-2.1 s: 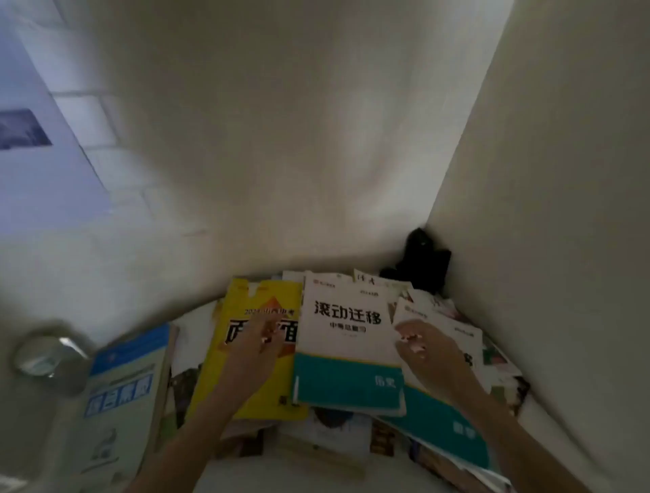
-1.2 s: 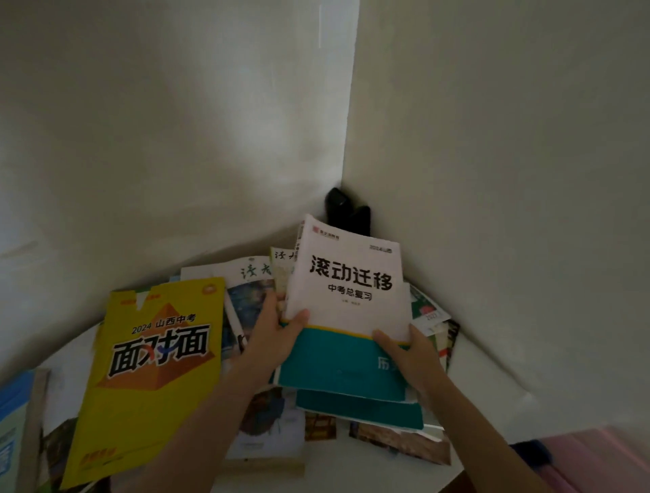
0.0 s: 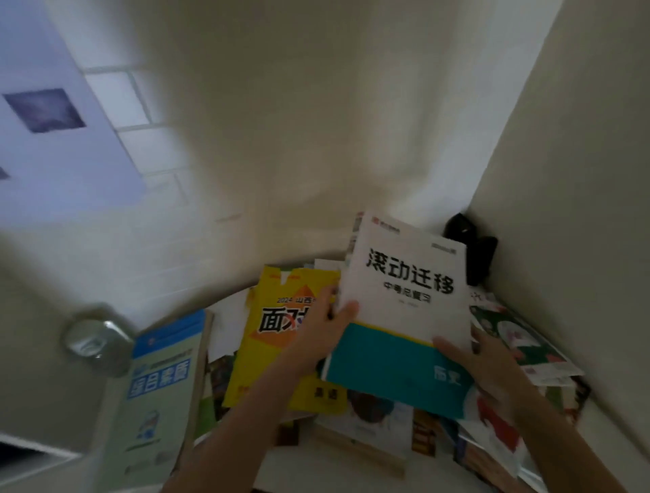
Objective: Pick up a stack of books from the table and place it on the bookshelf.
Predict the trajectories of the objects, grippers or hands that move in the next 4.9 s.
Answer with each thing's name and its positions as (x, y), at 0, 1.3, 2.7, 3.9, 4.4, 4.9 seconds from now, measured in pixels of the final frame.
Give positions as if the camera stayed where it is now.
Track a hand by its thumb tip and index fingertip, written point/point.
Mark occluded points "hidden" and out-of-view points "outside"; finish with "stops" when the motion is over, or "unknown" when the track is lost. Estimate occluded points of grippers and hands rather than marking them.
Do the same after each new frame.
stack of textbooks with white and teal cover: (403, 315) (168, 365) (120, 388) (376, 257) (378, 273) (371, 275)
left hand: (356, 298)/(352, 289) (132, 373)/(137, 370) (64, 418)/(68, 394) (342, 289)/(320, 247) (355, 288)/(324, 254) (349, 289)/(321, 261)
right hand: (427, 344)/(442, 333) (191, 367)/(214, 354) (149, 409)/(183, 387) (398, 287)/(412, 256) (395, 281)/(401, 258) (395, 287)/(398, 272)

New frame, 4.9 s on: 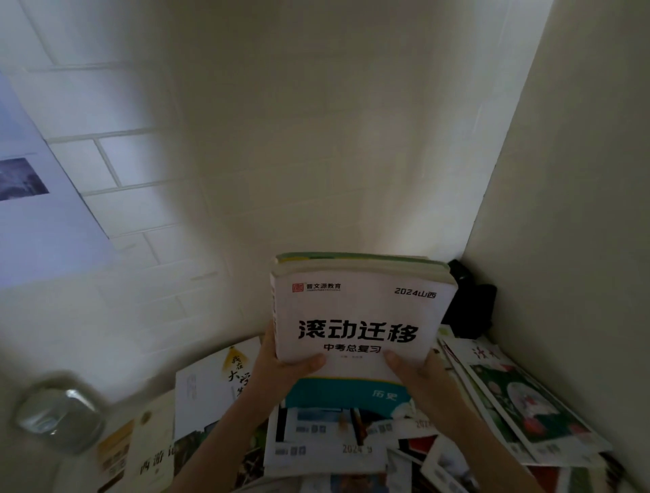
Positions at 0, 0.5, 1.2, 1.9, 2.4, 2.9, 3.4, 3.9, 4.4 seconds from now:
stack of textbooks with white and teal cover: (357, 337) (318, 323) hidden hidden hidden hidden hidden hidden hidden
left hand: (331, 357)/(303, 321) (274, 368)/(245, 319) unknown
right hand: (384, 353)/(387, 334) (354, 353)/(374, 313) unknown

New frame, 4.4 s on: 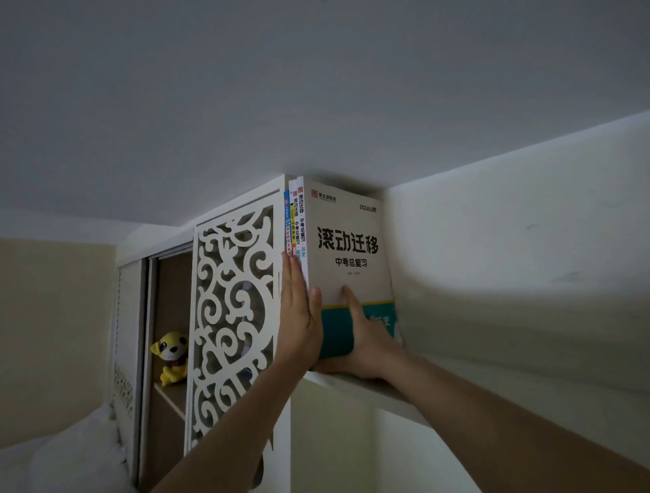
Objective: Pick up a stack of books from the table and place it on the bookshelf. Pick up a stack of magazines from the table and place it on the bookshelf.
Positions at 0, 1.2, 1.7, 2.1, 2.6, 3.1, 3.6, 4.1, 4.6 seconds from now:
stack of textbooks with white and teal cover: (340, 272) (375, 394) hidden hidden hidden hidden hidden hidden hidden
left hand: (317, 284)/(289, 253) outside unknown
right hand: (303, 366)/(347, 280) outside unknown

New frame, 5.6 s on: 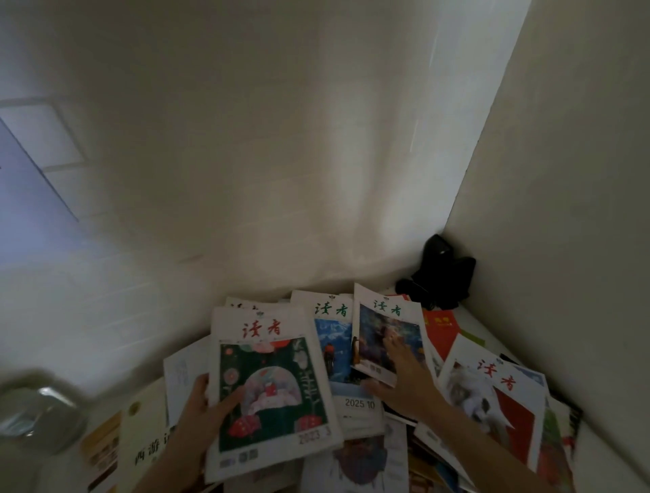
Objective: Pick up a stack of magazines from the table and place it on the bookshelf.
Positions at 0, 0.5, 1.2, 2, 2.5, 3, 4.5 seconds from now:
stack of magazines with green floral cover: (269, 389) (223, 402) (167, 433) (196, 366) (324, 372) (327, 374) (323, 349)
magazine with dark blue portrait cover: (389, 341) (346, 348) (327, 363) (337, 363) hidden hidden hidden
left hand: (248, 389)/(231, 378) (195, 408)/(182, 393) (148, 445)/(132, 432) (165, 393)/(168, 370) (297, 365)/(273, 355) (290, 387)/(275, 374) (303, 364)/(282, 334)
right hand: (358, 373)/(383, 335) (305, 394)/(308, 397) (338, 383)/(357, 378) (355, 394)/(365, 376) (352, 354)/(348, 361) (348, 370)/(354, 363) (330, 361)/(345, 335)

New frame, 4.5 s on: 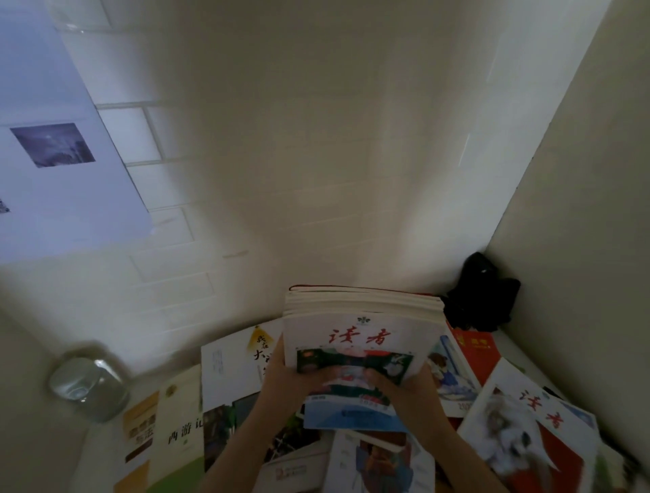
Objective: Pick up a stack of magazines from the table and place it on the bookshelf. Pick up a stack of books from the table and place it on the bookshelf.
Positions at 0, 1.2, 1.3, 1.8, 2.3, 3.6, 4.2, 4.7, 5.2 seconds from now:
stack of magazines with green floral cover: (357, 356) outside hidden hidden hidden hidden hidden hidden hidden
magazine with girl and dog cover: (452, 371) (452, 371) (452, 371) (452, 371) (452, 371) (452, 371) (452, 371) (452, 371) (425, 356)
right hand: (364, 368)/(379, 344) outside unknown

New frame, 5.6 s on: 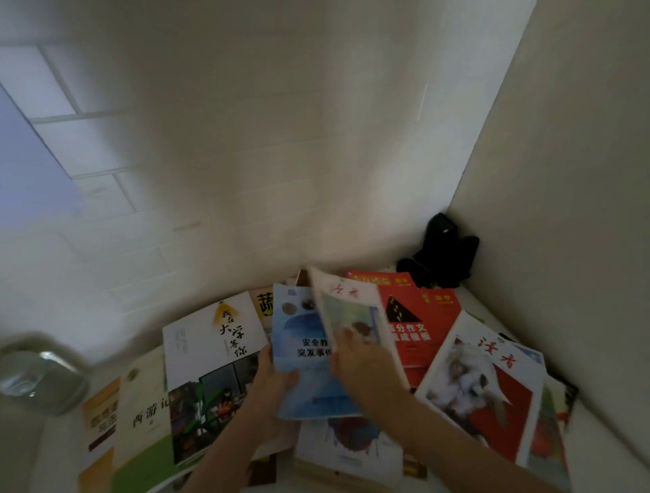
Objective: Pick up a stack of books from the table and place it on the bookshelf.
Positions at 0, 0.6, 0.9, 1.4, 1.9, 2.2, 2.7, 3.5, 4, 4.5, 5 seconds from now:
blue safety education book: (310, 351) (351, 364) (350, 364) (348, 419) (361, 430) (367, 433) (359, 439) (383, 414) (456, 409) (456, 408) (463, 402)
magazine with girl and dog cover: (355, 325) (302, 354) (302, 357) (351, 407) hidden hidden hidden hidden hidden hidden hidden
red essay book with black triangle: (398, 320) (398, 320) (399, 313) (342, 343) (362, 359) (363, 361) (307, 325) (344, 294) hidden hidden hidden
red and white magazine with goat cover: (481, 386) (481, 386) (481, 386) (481, 386) (472, 393) (484, 393) (350, 363) (372, 340) (447, 345) (449, 345) (455, 341)
magazine with red temple cover: (546, 427) (546, 427) (546, 427) (546, 427) (546, 427) (546, 427) (546, 427) (529, 417) (536, 417) (534, 417) (541, 420)
left hand: (301, 364)/(287, 346) (273, 371)/(269, 350) (280, 383)/(261, 348) (322, 371)/(287, 342) (326, 374)/(321, 347) (327, 376)/(322, 350) (336, 361)/(328, 350) (344, 357)/(336, 332) (432, 355)/(408, 340) (427, 354)/(399, 325) (430, 352)/(408, 326)
right hand: (349, 369)/(349, 360) (361, 353)/(383, 315) (379, 348)/(384, 350) (401, 395)/(421, 356) (492, 432)/(511, 419) (532, 421)/(530, 406) (398, 364)/(386, 357) (548, 441)/(555, 467) (563, 447)/(552, 448) (555, 447)/(547, 445) (551, 451)/(547, 446)

